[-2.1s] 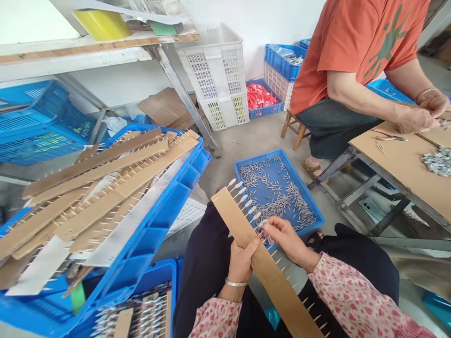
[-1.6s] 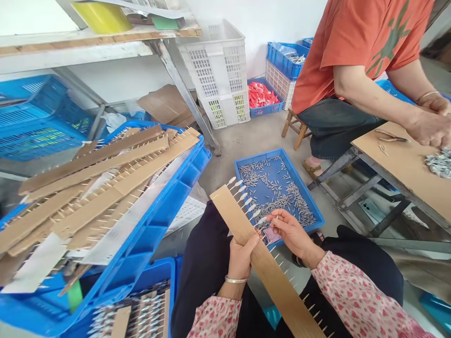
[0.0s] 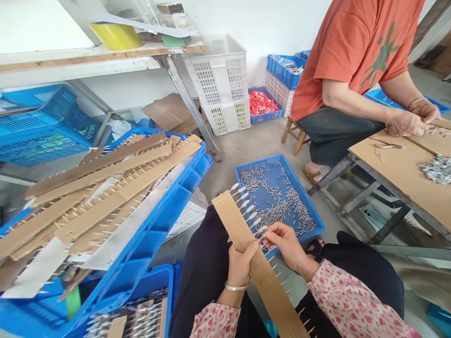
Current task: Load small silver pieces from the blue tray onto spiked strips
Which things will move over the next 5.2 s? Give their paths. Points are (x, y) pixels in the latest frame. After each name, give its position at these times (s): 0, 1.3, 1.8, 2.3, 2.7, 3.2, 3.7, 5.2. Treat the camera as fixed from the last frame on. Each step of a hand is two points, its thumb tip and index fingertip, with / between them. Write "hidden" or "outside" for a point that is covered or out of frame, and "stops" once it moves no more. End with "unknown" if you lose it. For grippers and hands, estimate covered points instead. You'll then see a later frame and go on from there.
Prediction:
spiked cardboard strip: (261, 272) hidden (244, 247) (256, 288) (258, 299) (263, 296) (260, 295) (257, 297)
handful of small silver pieces: hidden (280, 228) (286, 217) (294, 219) (269, 256) (269, 253) stops
right hand: (266, 233)/(267, 234) (277, 233)/(280, 226) (285, 212)/(284, 214) (290, 213)/(288, 210) (264, 249)/(263, 245) (263, 246)/(267, 248) (261, 246)/(265, 248) (259, 251)/(262, 255)

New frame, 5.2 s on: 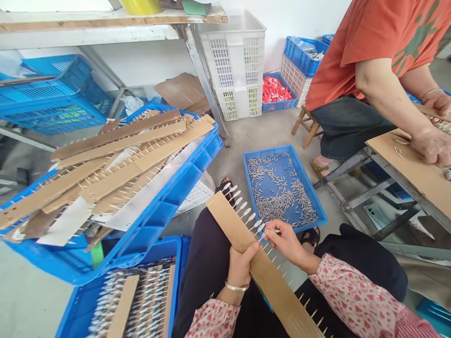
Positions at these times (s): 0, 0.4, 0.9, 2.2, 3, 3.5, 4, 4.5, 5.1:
handful of small silver pieces: (276, 232) (277, 234) (280, 233) (275, 233) (274, 236) (278, 233) (282, 222) (281, 228) (279, 229)
left hand: (260, 242)/(254, 239) (259, 246)/(253, 231) (259, 241)/(250, 223) (262, 243)/(252, 224) (260, 240)/(252, 223) (249, 236)/(252, 224) (254, 237)/(252, 224) (257, 238)/(255, 226) (254, 239)/(253, 228)
right hand: (266, 230)/(267, 234) (273, 220)/(269, 226) (276, 219)/(272, 225) (266, 230)/(267, 234) (267, 228)/(268, 236) (274, 221)/(272, 228) (275, 223)/(278, 227) (273, 232)/(275, 235) (270, 234)/(274, 238)

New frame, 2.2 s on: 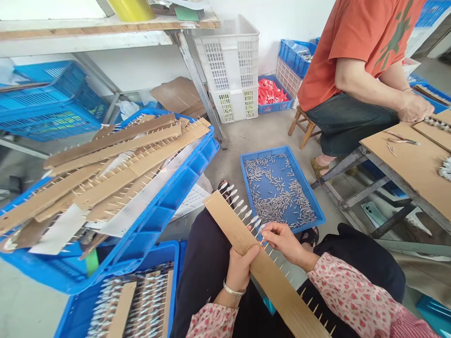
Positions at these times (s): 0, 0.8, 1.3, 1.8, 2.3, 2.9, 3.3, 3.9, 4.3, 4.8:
handful of small silver pieces: (271, 235) (271, 238) (275, 235) (278, 224) (278, 229) (275, 230) (275, 231) (273, 231) stops
left hand: (259, 245)/(249, 226) (256, 242)/(249, 225) (245, 238)/(249, 226) (251, 239)/(249, 226) stops
right hand: (262, 232)/(263, 236) (264, 230)/(265, 237) (270, 223)/(269, 230) (272, 225)/(275, 229) (269, 233)/(272, 236) (266, 236)/(271, 240) (265, 237)/(270, 239) (265, 233)/(268, 240) (260, 239)/(265, 245) (264, 237)/(263, 235)

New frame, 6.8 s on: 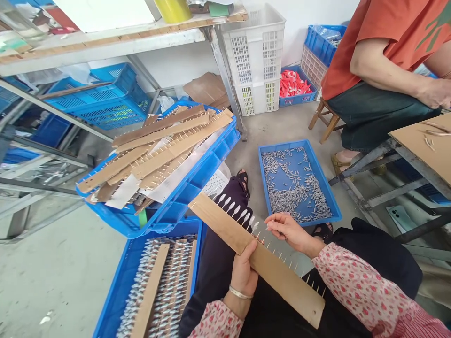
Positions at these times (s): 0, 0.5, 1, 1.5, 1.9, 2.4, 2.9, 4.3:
right hand: (268, 223)/(267, 224) (261, 224)/(263, 228) (258, 227)/(260, 231) (259, 230)/(262, 235) (259, 229)/(262, 233) (275, 214)/(275, 219) (271, 226)/(266, 223) (265, 226)/(269, 231)

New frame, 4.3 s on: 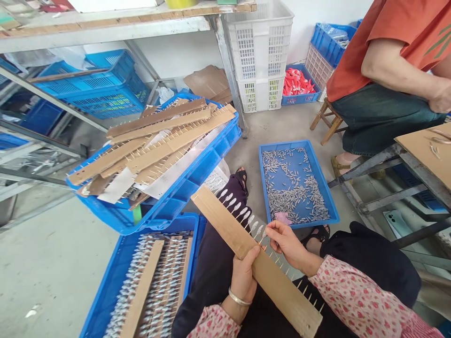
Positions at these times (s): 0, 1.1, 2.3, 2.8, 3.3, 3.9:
right hand: (265, 229)/(269, 232) (273, 225)/(275, 225) (275, 230)/(279, 236) (269, 230)/(274, 236) (268, 233)/(270, 239) (266, 235)/(268, 242)

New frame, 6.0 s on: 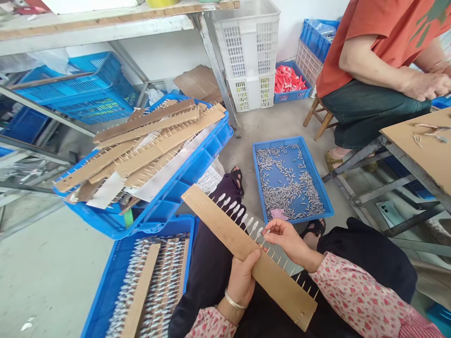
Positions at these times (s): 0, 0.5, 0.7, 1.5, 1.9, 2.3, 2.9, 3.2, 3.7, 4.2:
spiked cardboard strip: (249, 253) (249, 255) (248, 255) (247, 249) (245, 245) stops
left hand: (260, 249)/(260, 245) (261, 250)/(259, 246) (260, 250)/(257, 250) (263, 251)/(261, 245) (259, 246)/(256, 237) stops
right hand: (264, 238)/(267, 231) (263, 236)/(267, 238) (262, 239)/(267, 241) (279, 219)/(280, 212) (277, 223)/(279, 215) (278, 217)/(274, 216) (272, 230)/(274, 226) (269, 229)/(270, 228) (270, 230)/(270, 229) (268, 232)/(265, 228)

